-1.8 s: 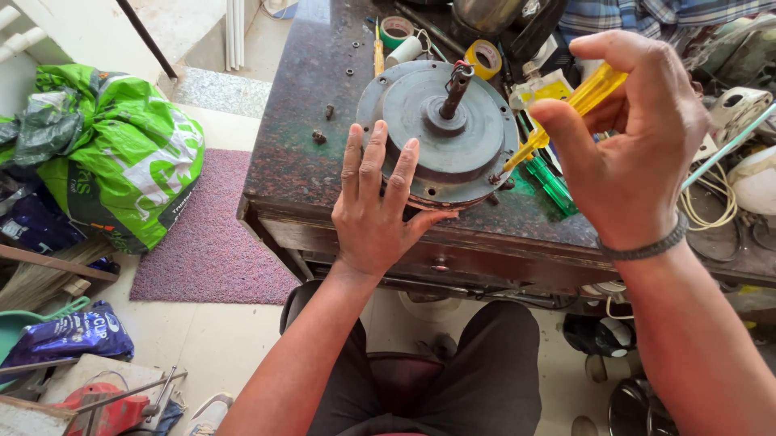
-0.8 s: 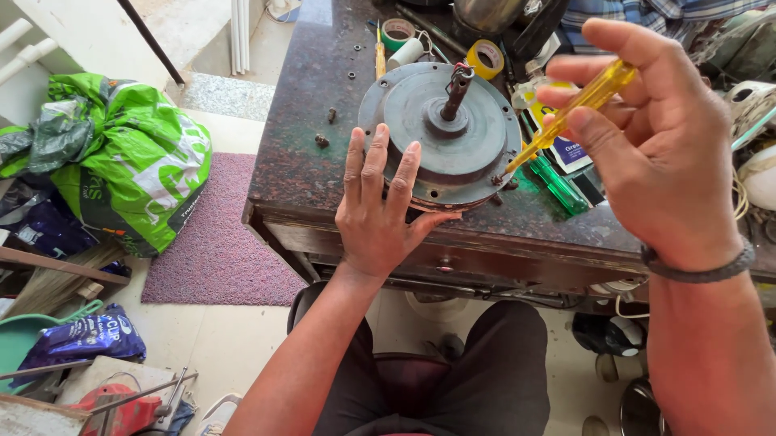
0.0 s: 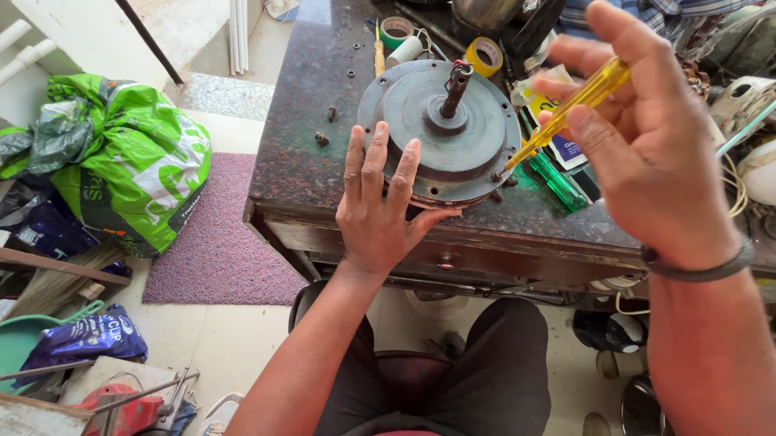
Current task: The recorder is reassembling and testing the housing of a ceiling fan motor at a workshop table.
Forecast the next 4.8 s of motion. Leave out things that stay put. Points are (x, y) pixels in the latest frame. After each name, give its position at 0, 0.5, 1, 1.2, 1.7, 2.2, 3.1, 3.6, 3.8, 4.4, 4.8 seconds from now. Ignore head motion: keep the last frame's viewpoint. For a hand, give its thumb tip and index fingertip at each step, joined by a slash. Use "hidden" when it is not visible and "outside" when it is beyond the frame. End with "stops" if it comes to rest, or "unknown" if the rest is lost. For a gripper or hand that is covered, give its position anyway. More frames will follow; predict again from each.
yellow screwdriver: (566, 114) (565, 117) (569, 117) (567, 120) (584, 152) (613, 189) (667, 258) (643, 259) (636, 264) (583, 251) (580, 244)
small dark screw: (509, 182) (509, 182) (509, 182) (509, 182) (509, 182) (548, 188) (625, 201) (611, 196) (603, 196) (541, 189) (537, 182)
left hand: (463, 213)/(415, 141) (462, 210)/(415, 140) (464, 210)/(415, 139) (463, 212)/(418, 142) (462, 208)/(415, 140) (462, 209)/(416, 141) (544, 201)/(535, 206) (540, 198)/(530, 203) (556, 193)/(559, 195) (528, 188)/(526, 170) (523, 187)/(527, 173)
right hand: (563, 98)/(601, 14) (559, 114)/(589, 24) (559, 103)/(590, 39) (551, 102)/(588, 41) (561, 151)/(559, 145) (516, 191)/(524, 180) (626, 205)/(620, 192) (612, 200)/(607, 187) (608, 200)/(602, 192) (542, 193)/(544, 183) (534, 189)/(539, 170)

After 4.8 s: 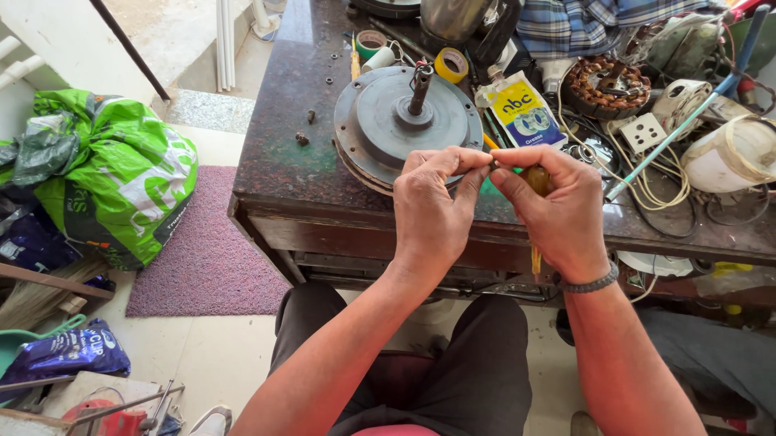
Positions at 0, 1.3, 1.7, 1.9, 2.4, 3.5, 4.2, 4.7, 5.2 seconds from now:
yellow screwdriver: (536, 223) (499, 146) (500, 147) hidden hidden hidden hidden (556, 87) (533, 94)
small dark screw: (492, 165) (460, 147) (463, 151) (463, 151) hidden hidden hidden (466, 151) (466, 150)
left hand: (483, 172)/(485, 159) (392, 180)/(323, 121) (417, 209)/(337, 128) stops
right hand: (494, 175)/(498, 158) (479, 151)/(471, 139) (480, 156)/(475, 143) (475, 156)/(475, 143) (469, 154)/(482, 146) (472, 154)/(495, 155) (471, 157)/(483, 149) (559, 68)/(587, 52) (532, 73)/(558, 53)

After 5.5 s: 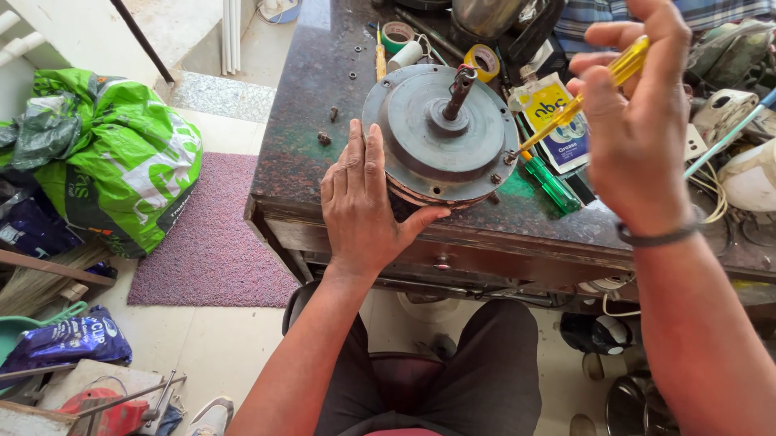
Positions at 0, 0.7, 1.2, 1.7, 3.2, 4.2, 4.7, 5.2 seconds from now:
right hand: (582, 71)/(632, 6) (565, 60)/(612, 21) (571, 77)/(610, 39) (574, 65)/(605, 23) (562, 72)/(595, 26) (589, 72)/(597, 13) (581, 82)/(586, 35) (570, 69)/(597, 24)

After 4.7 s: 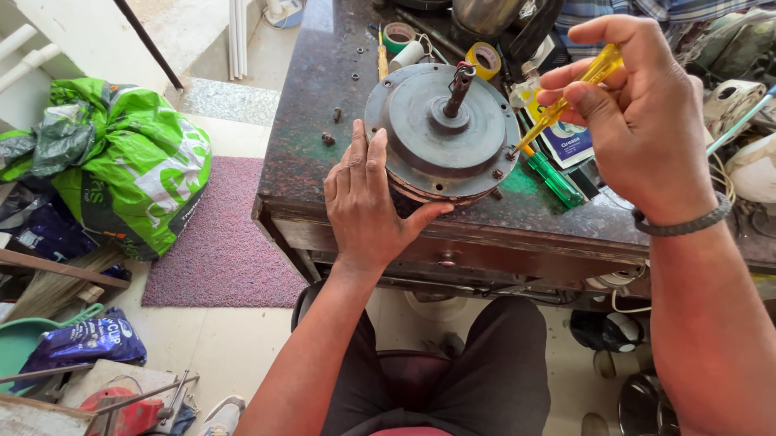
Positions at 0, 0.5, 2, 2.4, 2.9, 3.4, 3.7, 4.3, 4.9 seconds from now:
yellow screwdriver: (567, 96) (569, 94) (560, 225) (562, 222) (591, 202) (548, 170) hidden hidden hidden
small dark screw: (496, 194) (496, 194) hidden hidden (544, 139) (497, 167) (489, 171) hidden hidden
left hand: (453, 206)/(377, 132) (454, 207)/(379, 135) (379, 127)/(371, 100) (386, 136)/(382, 115) (400, 183)/(391, 153) (404, 177)/(372, 133) (409, 179)/(374, 132) (409, 182)/(375, 133) (414, 206)/(374, 165)
right hand: (575, 79)/(579, 33) (565, 67)/(590, 22) (530, 177)/(519, 170) (525, 165)/(515, 163) (557, 141)/(553, 133) (512, 173)/(511, 159) (506, 172)/(498, 164) (486, 169)/(510, 164) (488, 177)/(511, 158)

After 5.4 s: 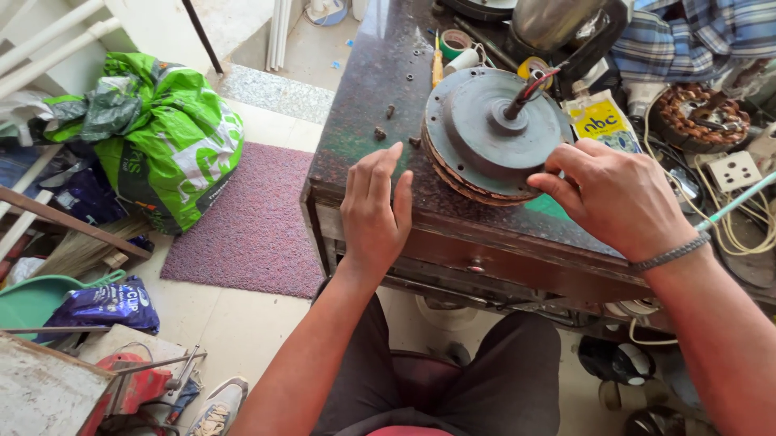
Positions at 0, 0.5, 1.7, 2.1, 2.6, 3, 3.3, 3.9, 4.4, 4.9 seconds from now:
small dark screw: hidden (545, 182) (536, 207) (549, 212) (557, 167) (542, 169) hidden hidden hidden hidden
small metal washer: (409, 78) hidden (532, 207) hidden hidden hidden hidden hidden hidden hidden
left hand: (407, 172)/(397, 143) (418, 79)/(413, 67) (528, 199)/(531, 196) (540, 211)/(535, 198) (470, 180)/(456, 161) (478, 188)/(428, 127) stops
right hand: (532, 182)/(558, 175) (548, 187)/(560, 175) (542, 219)/(549, 205) (548, 226)/(555, 193) (565, 166)/(568, 155) (551, 174)/(549, 163) (557, 178)/(544, 169) (537, 170)/(561, 164) (535, 168)/(564, 174) (544, 176)/(561, 163)

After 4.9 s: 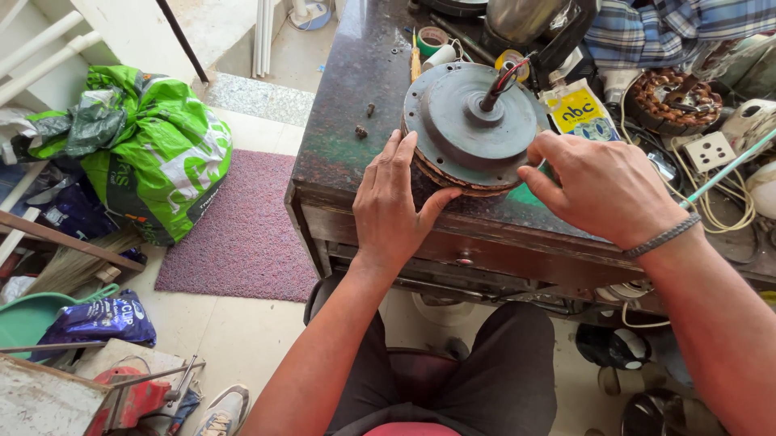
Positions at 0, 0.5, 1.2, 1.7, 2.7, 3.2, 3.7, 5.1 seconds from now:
yellow screwdriver: hidden hidden (626, 123) (607, 110) (586, 108) (582, 107) (586, 103) (589, 111)
left hand: (460, 191)/(406, 133) (459, 190)/(405, 133) (460, 190)/(407, 132) (459, 191)/(408, 134) (458, 190)/(404, 132) (457, 191)/(406, 133) (458, 190)/(405, 131) (454, 198)/(402, 88)
right hand: (524, 173)/(540, 159) (520, 167)/(537, 161) (634, 116)/(672, 54) (613, 84)/(652, 65) (580, 88)/(608, 40) (576, 79)/(604, 26) (606, 80)/(623, 15) (583, 96)/(613, 41)

